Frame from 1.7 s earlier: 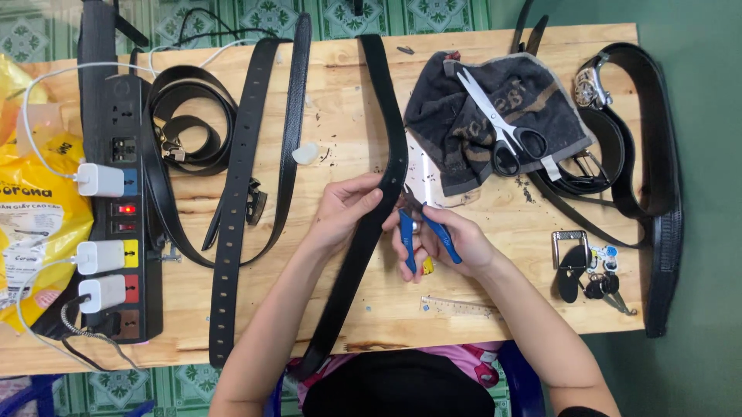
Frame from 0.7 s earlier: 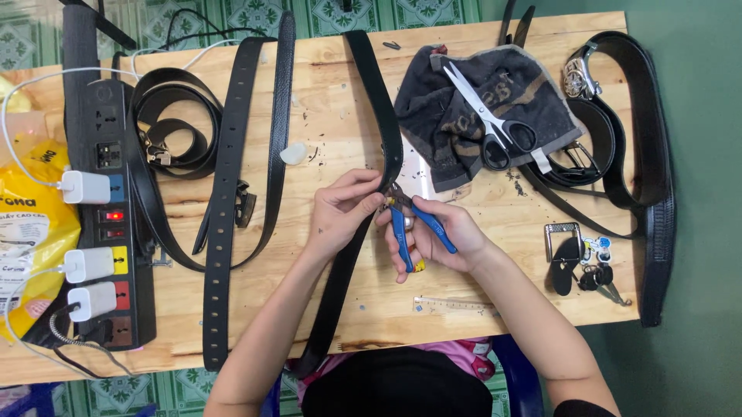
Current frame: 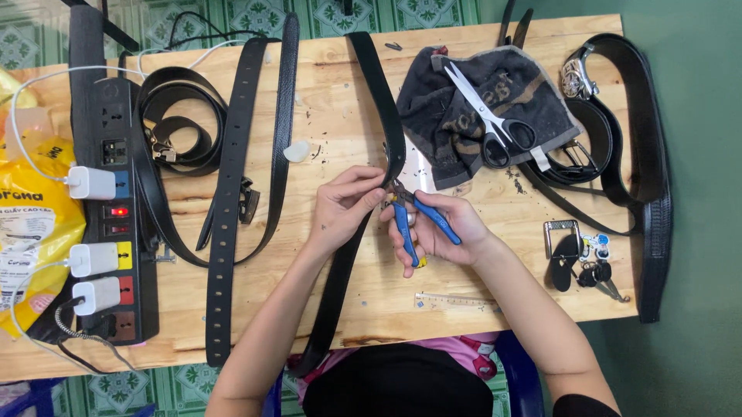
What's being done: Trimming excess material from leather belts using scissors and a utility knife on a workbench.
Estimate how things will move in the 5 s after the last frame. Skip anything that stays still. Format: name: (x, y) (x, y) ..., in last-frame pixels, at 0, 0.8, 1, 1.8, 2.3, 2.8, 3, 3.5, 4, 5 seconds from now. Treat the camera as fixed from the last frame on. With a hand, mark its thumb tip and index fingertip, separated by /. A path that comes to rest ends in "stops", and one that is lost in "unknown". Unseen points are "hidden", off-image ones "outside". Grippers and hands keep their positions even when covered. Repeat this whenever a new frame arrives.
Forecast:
black leather belt strap: (383, 189) (384, 190) (384, 190) (389, 192) (388, 194) (387, 200) (385, 198) (389, 195) (392, 196) (397, 196)
blue-handled cutting pliers: (414, 217) (414, 218) (411, 218) (410, 217) (409, 215) (415, 224) (422, 228) (424, 228) (424, 228) (430, 229)
left hand: (383, 190)/(384, 172) (386, 193)/(390, 181) (386, 192)/(389, 178) (386, 189)/(392, 175) (383, 188)/(390, 178) (377, 191)/(387, 183) (374, 193)/(385, 188) (378, 190)/(388, 181) (383, 201)/(390, 183) (388, 207)/(398, 185)
right hand: (418, 192)/(383, 219) (414, 194)/(385, 221) (414, 193)/(382, 219) (411, 195)/(386, 212) (412, 190)/(399, 229) (415, 208)/(398, 236) (422, 209)/(402, 242) (427, 205)/(396, 228) (427, 205)/(396, 238) (428, 206)/(409, 238)

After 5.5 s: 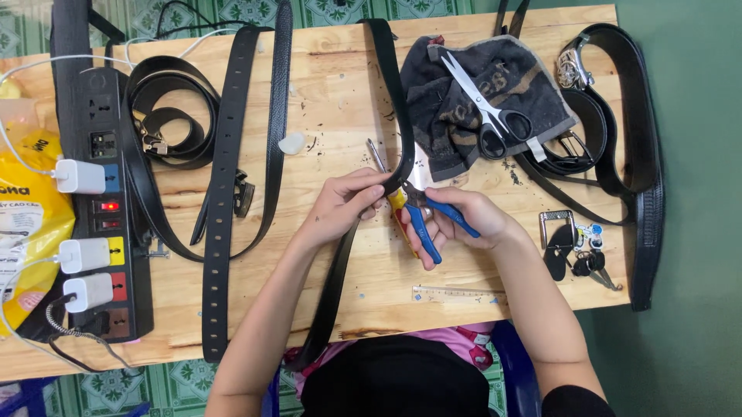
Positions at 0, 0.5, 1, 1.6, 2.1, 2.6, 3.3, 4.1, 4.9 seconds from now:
left hand: (381, 188)/(393, 172) (380, 185)/(392, 169) (383, 187)/(393, 169) (389, 187)/(397, 168) (387, 185)/(399, 170) (376, 188)/(392, 173) (382, 190)/(398, 175) (386, 193)/(401, 180) (379, 193)/(395, 204)
right hand: (428, 188)/(406, 230) (426, 191)/(396, 221) (424, 191)/(399, 220) (421, 189)/(399, 210) (422, 190)/(412, 217) (417, 195)/(414, 224) (424, 193)/(400, 214) (426, 200)/(413, 221) (419, 202)/(425, 225)

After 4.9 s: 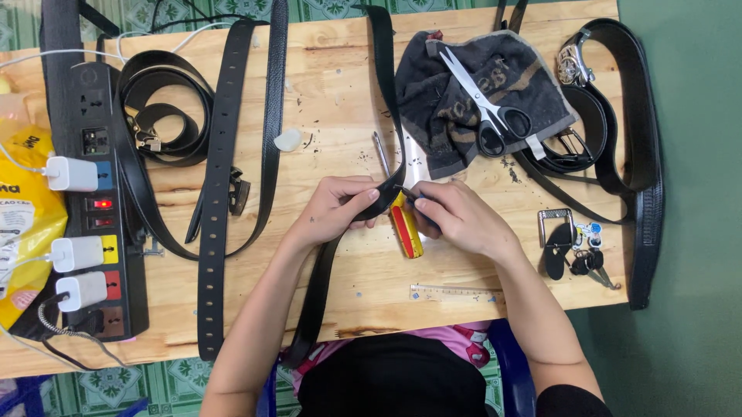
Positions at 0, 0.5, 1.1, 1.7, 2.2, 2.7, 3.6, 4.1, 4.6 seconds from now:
blue-handled cutting pliers: (420, 205) (425, 205) (410, 214) (427, 204) (422, 216) (426, 225) (433, 213) (428, 213) (421, 220)
left hand: (376, 191)/(392, 202) (363, 184)/(386, 186) (370, 191)/(391, 185) (370, 195)/(390, 187) (370, 194)/(393, 184) (372, 196)/(392, 184) (365, 192)/(389, 179) (360, 195)/(389, 172) (374, 198)/(389, 184)
right hand: (416, 201)/(422, 224) (417, 206)/(405, 201) (408, 205)/(393, 230) (425, 185)/(402, 186) (422, 199)/(398, 223) (423, 205)/(392, 227) (434, 194)/(402, 218) (432, 188)/(395, 217) (422, 202)/(388, 223)

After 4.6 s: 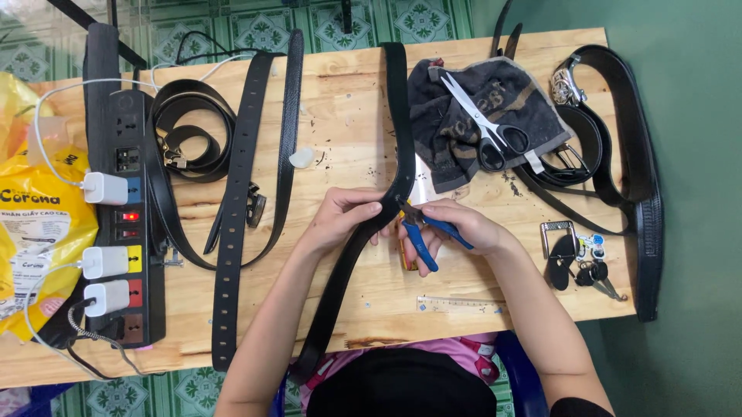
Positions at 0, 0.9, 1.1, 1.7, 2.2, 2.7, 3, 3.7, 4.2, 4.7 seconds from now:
black leather belt strap: (392, 203) (391, 206) (391, 203) (386, 197) (377, 191) (377, 190) (377, 193) (377, 191) (382, 193) (370, 191)
left hand: (381, 208)/(396, 195) (385, 210)/(395, 199) (383, 207)/(395, 198) (376, 198)/(389, 190) (384, 199)/(384, 158) (389, 197)/(366, 163) (391, 198)/(366, 162) (388, 200)/(377, 175) (392, 205)/(384, 175) (385, 195)/(373, 172)
right hand: (427, 211)/(395, 232) (424, 207)/(403, 232) (422, 204)/(404, 232) (427, 206)/(405, 231) (428, 203)/(397, 219) (424, 203)/(391, 212) (417, 204)/(387, 220) (419, 207)/(393, 229) (417, 208)/(393, 233) (411, 208)/(396, 238)

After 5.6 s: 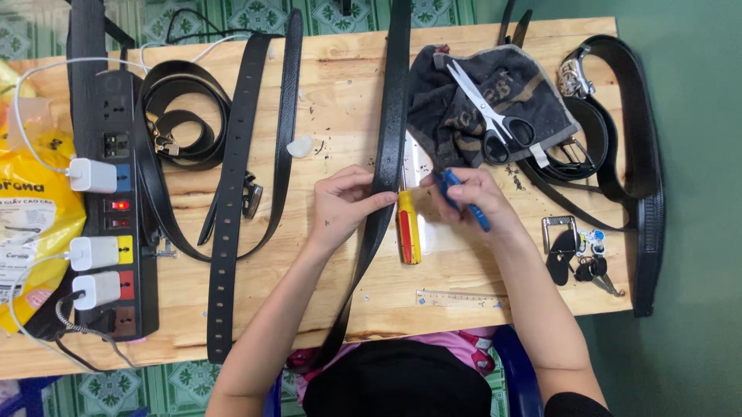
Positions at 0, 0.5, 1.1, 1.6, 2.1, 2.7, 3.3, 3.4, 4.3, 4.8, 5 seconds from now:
black leather belt strap: (385, 185) (382, 187) (368, 186) (358, 187) (354, 189) (354, 191) (354, 191) (353, 187) (343, 195) (340, 191) (333, 192)
blue-handled cutting pliers: (456, 195) (449, 195) (446, 182) (457, 176) stops
yellow and red screwdriver: (407, 210) (407, 210) (407, 210) (407, 210) (405, 197) (412, 221) (409, 213) (402, 217) (404, 203) (372, 190) (366, 186)
left hand: (397, 197)/(387, 175) (392, 196)/(381, 182) (377, 174)/(379, 174) (369, 178)/(362, 152) (366, 174)/(361, 142) (368, 177)/(364, 147) (363, 177)/(367, 150) (364, 177)/(366, 148) (356, 182)/(358, 150) (354, 181)/(353, 151) (348, 180)/(347, 151)
right hand: (450, 190)/(427, 183) (427, 202)/(423, 170) (433, 181)/(449, 150) (421, 241)/(392, 233) (413, 219)/(396, 197) (397, 241)/(418, 232) (400, 231)/(413, 216) (388, 233)/(396, 219) (390, 217)/(393, 203) (348, 200)/(351, 187) (344, 197)/(346, 182)

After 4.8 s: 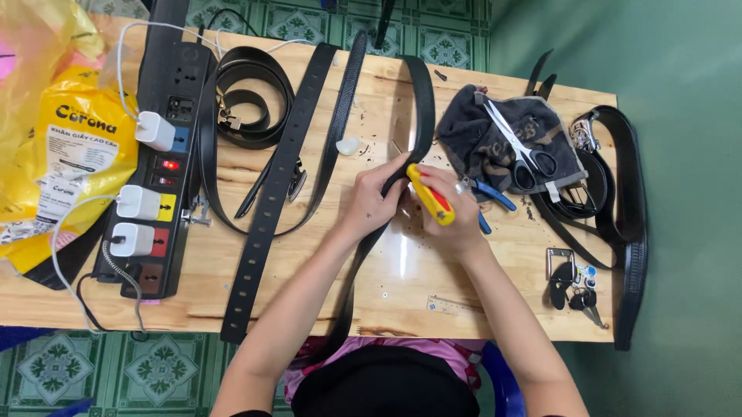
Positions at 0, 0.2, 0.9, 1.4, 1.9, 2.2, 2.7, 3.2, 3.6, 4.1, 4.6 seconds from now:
black leather belt strap: (391, 185) (387, 184) (396, 189) (409, 200) (408, 202) (409, 202) (400, 198) (402, 189) (401, 180) (407, 171) (403, 173)
yellow and red screwdriver: (424, 188) (419, 184) (420, 198) (429, 221) (424, 223) (429, 238) (461, 292) (461, 193) (460, 194) (464, 202) (456, 229)
small clear ruler: (459, 308) (459, 308) (459, 308) (497, 321) (498, 322) (497, 322) (464, 308) stops
left hand: (404, 179)/(413, 152) (400, 176)/(410, 150) (409, 186)/(428, 163) (414, 193)/(437, 178) (414, 189)/(435, 177) (417, 193)/(441, 181) (418, 181)/(423, 156) (415, 186)/(401, 155) (411, 180)/(398, 157) (401, 167)/(410, 161) (400, 168)/(409, 159)
right hand: (409, 190)/(417, 178) (403, 188)/(414, 173) (400, 196)/(405, 199) (405, 229)/(413, 240) (400, 235)/(409, 243) (406, 256)/(413, 265) (433, 325)/(446, 336) (436, 210)/(447, 220) (439, 211)/(446, 222) (445, 221)/(451, 228) (443, 254)/(447, 254)

